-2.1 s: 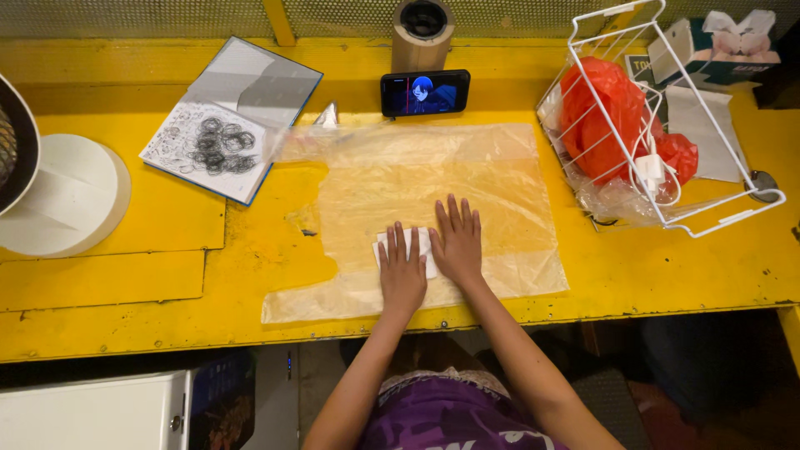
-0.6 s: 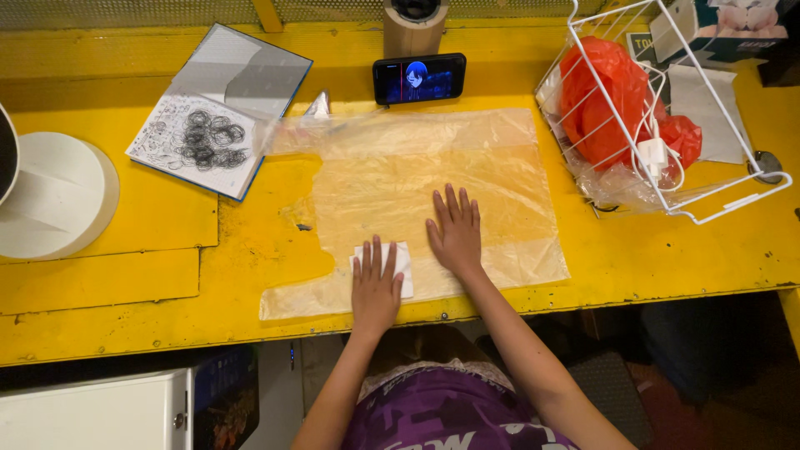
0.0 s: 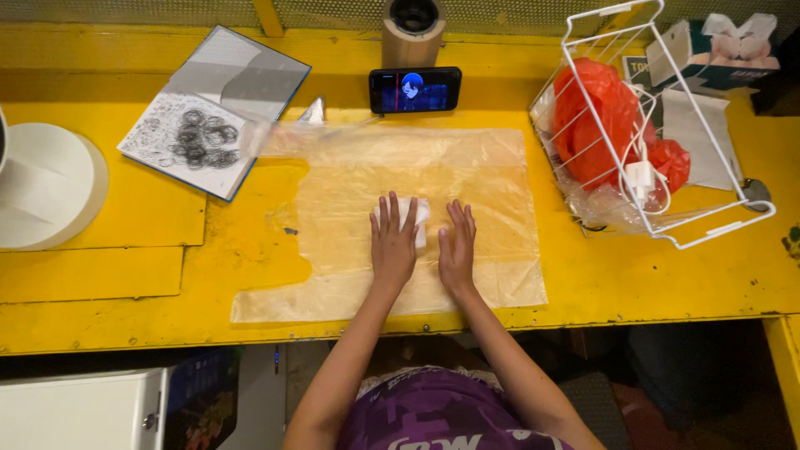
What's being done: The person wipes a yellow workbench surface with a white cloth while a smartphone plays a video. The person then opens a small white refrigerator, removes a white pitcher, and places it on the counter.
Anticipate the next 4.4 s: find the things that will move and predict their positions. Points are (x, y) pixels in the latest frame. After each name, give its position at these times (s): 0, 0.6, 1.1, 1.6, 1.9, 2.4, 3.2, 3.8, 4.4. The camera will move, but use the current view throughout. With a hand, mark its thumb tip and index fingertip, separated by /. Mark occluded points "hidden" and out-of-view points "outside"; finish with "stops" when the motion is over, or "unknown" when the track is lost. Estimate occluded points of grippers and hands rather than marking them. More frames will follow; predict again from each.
white wiping cloth: (402, 224) (429, 218) (505, 197) (455, 191) (523, 202) (414, 212) (433, 216) (457, 226) (405, 234)
left hand: (416, 229)/(413, 199) (397, 226)/(384, 198) (384, 214)/(372, 192) (388, 201)/(378, 170) (388, 200)/(377, 169) (387, 204)/(377, 173) (386, 231)/(375, 199) (383, 244)/(372, 213) (382, 243)/(371, 212)
right hand: (440, 231)/(447, 206) (407, 245)/(410, 212) (488, 207)/(490, 185) (439, 210)/(436, 185) (502, 216)/(503, 192) (401, 237)/(395, 211) (427, 241)/(419, 217) (442, 249)/(437, 224) (397, 264)/(386, 240)

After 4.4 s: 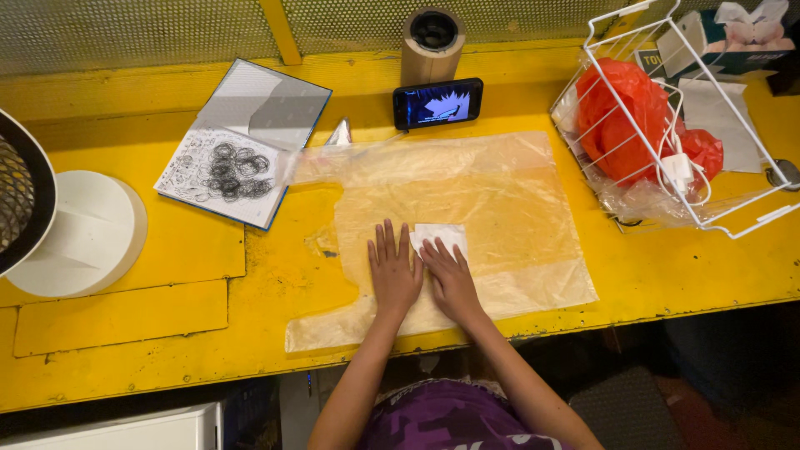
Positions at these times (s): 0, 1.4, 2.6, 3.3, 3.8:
white wiping cloth: (439, 243) (484, 229) (471, 247) (453, 261) (548, 242)
left hand: (417, 254)/(404, 225) (415, 250)/(401, 220) (422, 253)/(398, 219) (425, 273)/(421, 239) (433, 272)/(424, 241)
right hand: (434, 273)/(421, 250) (476, 253)/(462, 231) (471, 274)/(451, 256) (446, 292)/(431, 266) (529, 263)/(531, 235)

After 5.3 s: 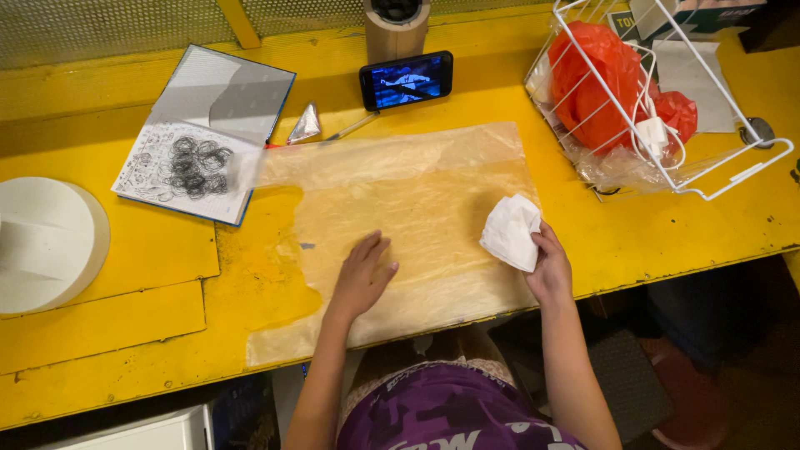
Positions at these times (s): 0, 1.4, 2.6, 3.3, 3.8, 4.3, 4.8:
white wiping cloth: (512, 233) (483, 153) (517, 204) (403, 219) (424, 172) (481, 163) (324, 198)
translucent plastic bag: (406, 235) (381, 248) (385, 244) (426, 258) (428, 257) (440, 263) (449, 259)
left hand: (395, 266)/(386, 240) (456, 274)/(445, 194) (463, 264)/(445, 192) (399, 248)/(390, 232) (366, 211)/(345, 185) (382, 219)/(357, 191) (331, 216)/(298, 196)
right hand: (536, 235)/(531, 217) (468, 175)/(463, 148) (508, 232)/(501, 206) (413, 244)/(397, 218) (425, 197)/(415, 175) (481, 185)/(474, 165) (334, 219)/(318, 205)

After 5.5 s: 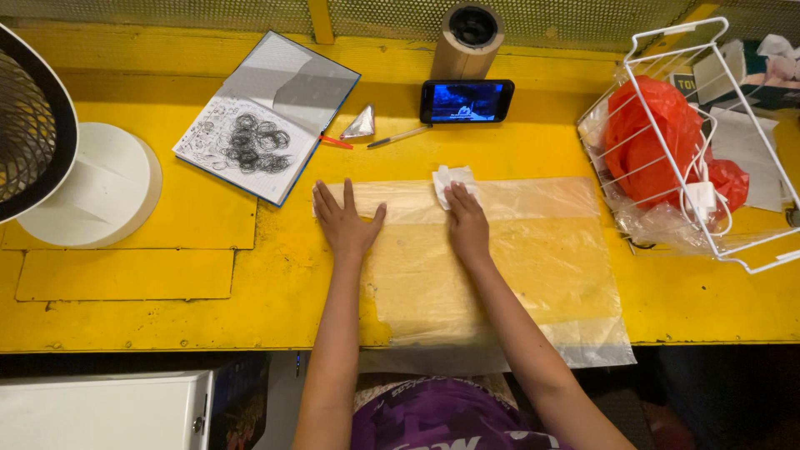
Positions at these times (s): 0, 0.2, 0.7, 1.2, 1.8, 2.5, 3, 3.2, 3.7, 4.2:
white wiping cloth: (455, 186) (502, 187) (559, 202) (554, 223) (461, 240) (568, 248) (456, 264) (506, 257) (463, 259) (545, 249)
translucent plastic bag: (478, 275) (478, 275) (464, 278) (464, 275) (469, 258) (472, 266) (475, 264) (475, 264) (469, 246) (474, 239)
left hand: (384, 206)/(345, 177) (382, 202)/(341, 178) (387, 210)/(354, 180) (448, 244)/(429, 209) (435, 250)/(420, 217) (442, 254)/(423, 222) (438, 254)/(424, 222) (440, 252)/(424, 221) (442, 232)/(426, 191) (446, 273)/(434, 237)
right hand: (453, 208)/(447, 189) (498, 210)/(493, 189) (553, 231)/(551, 206) (545, 250)/(543, 226) (451, 268)/(451, 246) (567, 243)/(571, 243) (445, 271)/(451, 270) (499, 252)/(506, 251) (457, 255)/(466, 259) (539, 244)/(544, 248)

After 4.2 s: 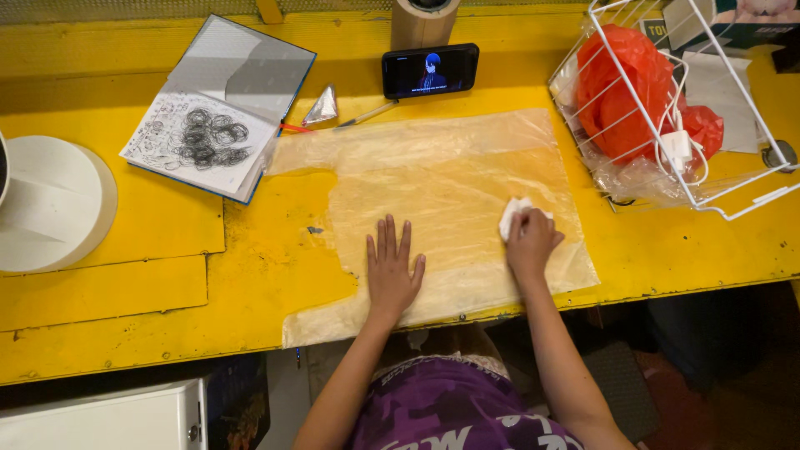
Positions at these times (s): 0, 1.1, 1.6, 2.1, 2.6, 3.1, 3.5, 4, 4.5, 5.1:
white wiping cloth: (520, 220) (527, 228) (436, 247) (522, 228) (469, 238) (486, 238) (523, 231) (441, 248) (546, 240) (556, 281)
translucent plastic bag: (448, 217) (451, 217) (451, 217) (451, 217) (451, 217) (451, 217) (451, 217) (451, 217) (451, 217) (415, 244)
right hand: (514, 216)/(519, 219) (520, 224)/(525, 231) (424, 252)/(432, 252) (515, 226)/(521, 230) (458, 236)/(465, 242) (476, 236)/(484, 240) (515, 229)/(521, 234) (429, 252)/(438, 252) (541, 238)/(549, 242) (552, 278)/(559, 286)

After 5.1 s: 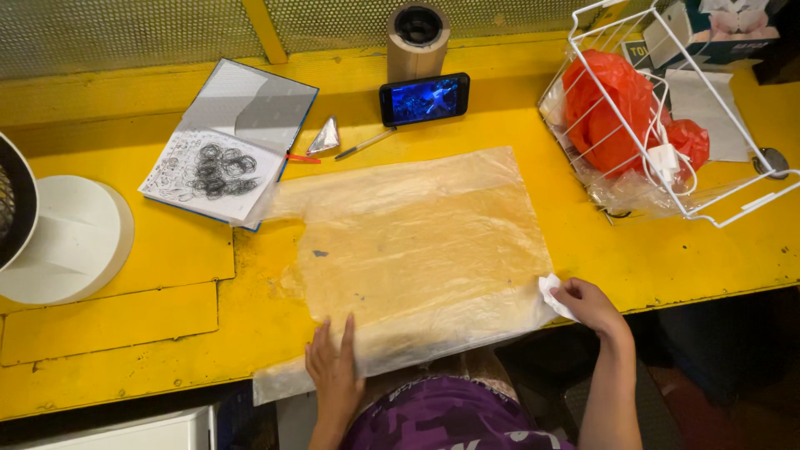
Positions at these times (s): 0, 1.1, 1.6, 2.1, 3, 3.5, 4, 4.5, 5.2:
white wiping cloth: (556, 295) (482, 265) (496, 207) (473, 250) (433, 252) (530, 226) (408, 241) (493, 219) (554, 237)
translucent plastic bag: (415, 262) (420, 273) (443, 224) stops
left hand: (363, 376)/(351, 319) (331, 184)/(325, 188) (425, 279)/(409, 240) (419, 280)/(393, 242) stops
right hand: (552, 292)/(561, 301) (483, 261)/(487, 241) (495, 202)/(504, 201) (467, 249)/(475, 251) (428, 253)/(435, 253) (526, 223)/(532, 227) (402, 239)/(408, 240) (488, 217)/(494, 220) (550, 235)/(555, 239)

